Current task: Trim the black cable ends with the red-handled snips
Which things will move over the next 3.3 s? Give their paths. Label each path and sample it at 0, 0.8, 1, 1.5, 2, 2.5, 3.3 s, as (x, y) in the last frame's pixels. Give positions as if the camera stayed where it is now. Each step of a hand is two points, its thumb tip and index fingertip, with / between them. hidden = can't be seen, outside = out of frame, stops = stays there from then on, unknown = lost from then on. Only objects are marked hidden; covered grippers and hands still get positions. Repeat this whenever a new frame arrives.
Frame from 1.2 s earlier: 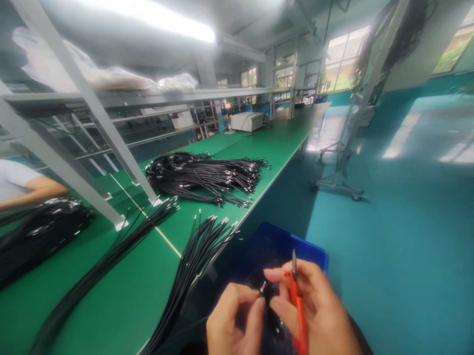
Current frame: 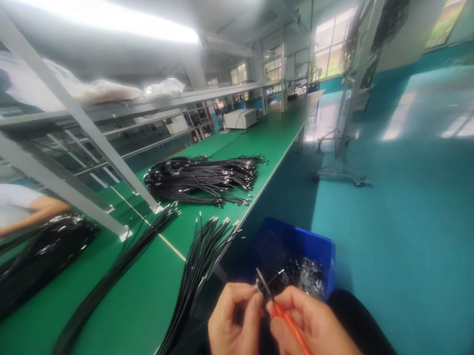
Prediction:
red-handled snips: (280, 313) (303, 282) (305, 275) (306, 293) (292, 290) (290, 286) (291, 280)
black cable: hidden (210, 254) (272, 262) (281, 292) (272, 296) (272, 287) (264, 283)
left hand: (261, 290)/(265, 296) (213, 272)/(219, 271) (250, 269)/(257, 264) (286, 296)/(281, 309) (276, 295)/(273, 296) (273, 285)/(270, 297) (268, 293)/(268, 305)
right hand: (263, 314)/(276, 310) (279, 269)/(287, 264) (286, 264)/(293, 256) (282, 280)/(290, 267) (271, 284)/(278, 272) (277, 283)/(276, 271) (271, 270)/(276, 263)

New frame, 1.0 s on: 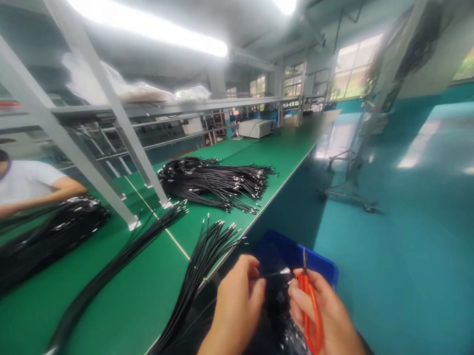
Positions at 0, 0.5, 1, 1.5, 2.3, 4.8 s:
red-handled snips: (307, 294) (307, 312) (293, 307) (292, 302) (293, 296) hidden
black cable: (273, 275) (281, 307) (272, 309) (274, 300) (265, 295) (254, 291)
left hand: (250, 279)/(258, 275) (287, 312)/(279, 325) (277, 308)/(273, 310) (276, 297)/(270, 310) (269, 306)/(267, 319) (256, 293)/(256, 298)
right hand: (289, 279)/(295, 272) (284, 295)/(293, 283) (272, 297)/(280, 286) (280, 296)/(279, 285) (275, 283)/(279, 276) unknown

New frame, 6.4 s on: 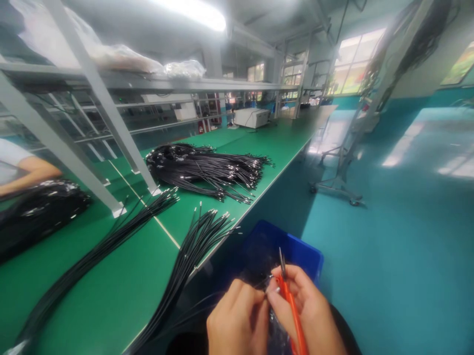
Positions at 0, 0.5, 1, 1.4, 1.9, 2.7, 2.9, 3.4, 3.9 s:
red-handled snips: (288, 297) (286, 306) (283, 316) (297, 299) (299, 291) (300, 290) (300, 288) (284, 289) (281, 291)
black cable: (267, 291) (255, 287) (257, 288) (265, 309) hidden hidden hidden hidden hidden
black cable: hidden hidden hidden hidden (201, 235) (270, 290) (268, 291) (258, 296) (257, 291)
left hand: (259, 291)/(265, 306) (258, 292)/(251, 300) (257, 298)/(249, 306) (263, 298)/(270, 305) (202, 247)/(207, 252) (272, 294)/(272, 307) (270, 297)/(269, 308) (267, 300)/(263, 292) (259, 282)/(259, 295)

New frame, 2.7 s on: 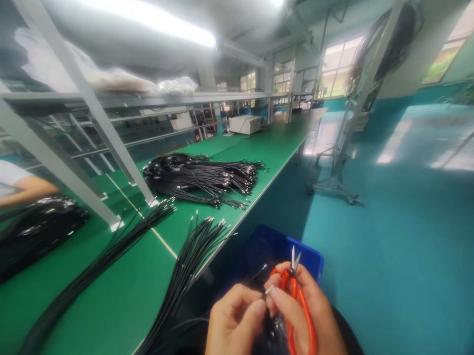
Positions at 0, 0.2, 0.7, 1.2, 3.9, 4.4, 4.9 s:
red-handled snips: (293, 291) (291, 289) (278, 292) (275, 294) hidden (258, 319) (277, 310)
black cable: (264, 294) (262, 295) (253, 300) (252, 296) (237, 285) (241, 287) (249, 288)
left hand: (267, 297)/(269, 311) (264, 301)/(266, 312) (261, 303)/(258, 296) (252, 286)/(254, 300) (243, 289)/(241, 294) (244, 292)/(243, 295) (244, 291)/(248, 301)
right hand: (270, 281)/(276, 270) (268, 284)/(275, 272) (257, 285)/(264, 279) (257, 291)/(259, 286) unknown

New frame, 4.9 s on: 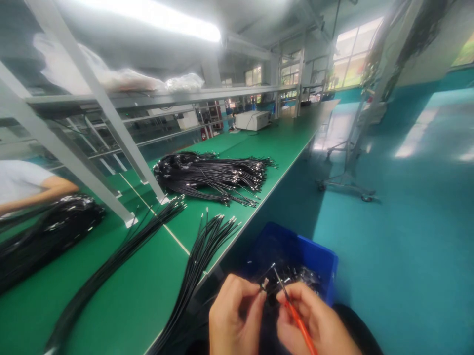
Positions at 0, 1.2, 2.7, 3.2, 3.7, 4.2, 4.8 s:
red-handled snips: (293, 311) (292, 318) (304, 290) (322, 284) (305, 291) (303, 287) (297, 293)
black cable: hidden hidden (264, 248) (288, 289) (278, 294) (282, 295) (271, 289)
left hand: (258, 290)/(263, 300) (265, 299)/(257, 307) (239, 267)/(242, 258) (279, 300)/(280, 314) (280, 299)/(283, 294) (279, 290)/(282, 298) (259, 289)/(270, 277)
right hand: (272, 326)/(276, 304) (291, 330)/(274, 323) (280, 277)/(285, 272) (299, 273)/(303, 261) (285, 281)/(289, 273) (282, 289)/(284, 281) (279, 278)/(282, 275)

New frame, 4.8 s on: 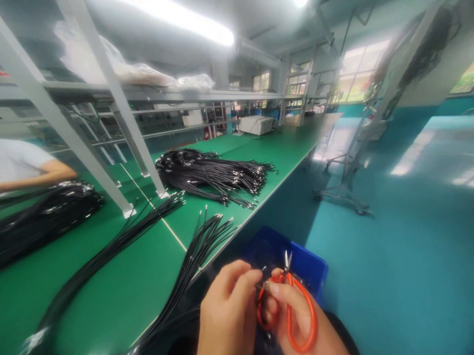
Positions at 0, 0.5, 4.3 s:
red-handled snips: (288, 293) (289, 290) (300, 299)
left hand: (252, 287)/(263, 277) (263, 295)/(267, 306) (255, 287)/(258, 300)
right hand: (272, 277)/(275, 276) (270, 276)/(272, 274) (271, 287)/(285, 279)

